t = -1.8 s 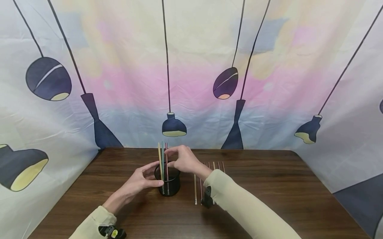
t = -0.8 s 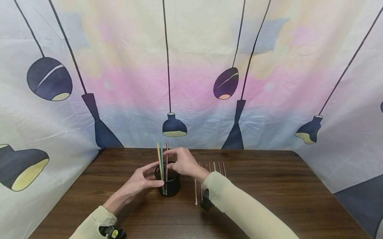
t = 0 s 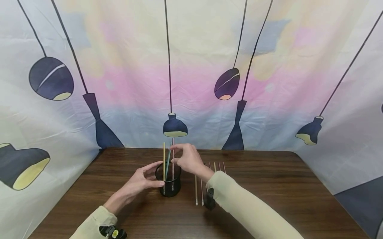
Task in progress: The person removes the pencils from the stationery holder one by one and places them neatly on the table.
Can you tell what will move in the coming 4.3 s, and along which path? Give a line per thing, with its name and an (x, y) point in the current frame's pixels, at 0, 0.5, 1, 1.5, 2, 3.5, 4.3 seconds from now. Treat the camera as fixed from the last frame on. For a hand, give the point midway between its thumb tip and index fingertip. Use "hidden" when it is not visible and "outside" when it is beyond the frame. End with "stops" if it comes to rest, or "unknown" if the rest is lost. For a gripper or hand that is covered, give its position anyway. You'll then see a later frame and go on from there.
red patterned pencil: (173, 164) (176, 159) (177, 153) (181, 149) (197, 151) (238, 179) (236, 182)
right hand: (165, 155) (167, 148) (168, 142) (172, 137) (189, 139) (229, 167) (227, 172)

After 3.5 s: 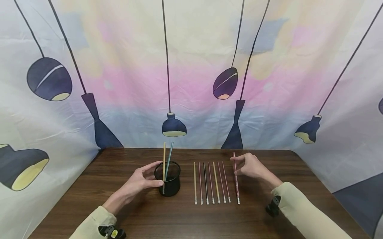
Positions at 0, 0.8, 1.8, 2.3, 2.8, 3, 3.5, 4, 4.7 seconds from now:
right hand: (228, 167) (226, 171) (222, 173) (223, 174) (223, 174) (222, 173) (223, 171) (205, 168) (169, 160)

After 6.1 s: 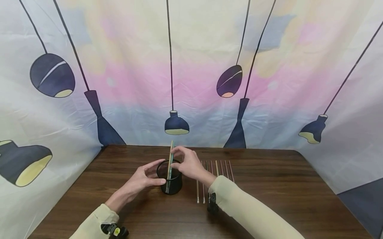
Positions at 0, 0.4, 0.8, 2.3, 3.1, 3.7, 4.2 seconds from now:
light blue pencil: (171, 166) (171, 166) (172, 162) (187, 148) (217, 158) (234, 165) (242, 176)
right hand: (165, 159) (164, 160) (165, 154) (181, 132) (212, 144) (229, 154) (235, 166)

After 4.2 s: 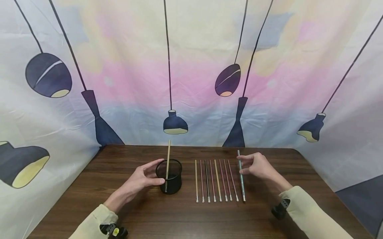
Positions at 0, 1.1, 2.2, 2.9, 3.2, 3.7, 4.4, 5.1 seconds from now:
light blue pencil: (241, 175) (239, 180) stops
right hand: (234, 166) (230, 172) (228, 173) (229, 174) (229, 173) (222, 168) (195, 165) (168, 160)

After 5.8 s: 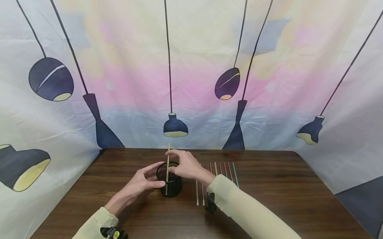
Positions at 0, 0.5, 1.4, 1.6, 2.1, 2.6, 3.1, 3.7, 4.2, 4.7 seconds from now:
yellow pencil: (168, 168) (168, 168) (171, 166) (172, 164) (175, 160) (176, 156) (180, 148) (201, 146) (225, 154) (241, 163)
right hand: (161, 163) (161, 163) (162, 160) (163, 158) (166, 153) (168, 147) (172, 139) (195, 136) (218, 144) (235, 154)

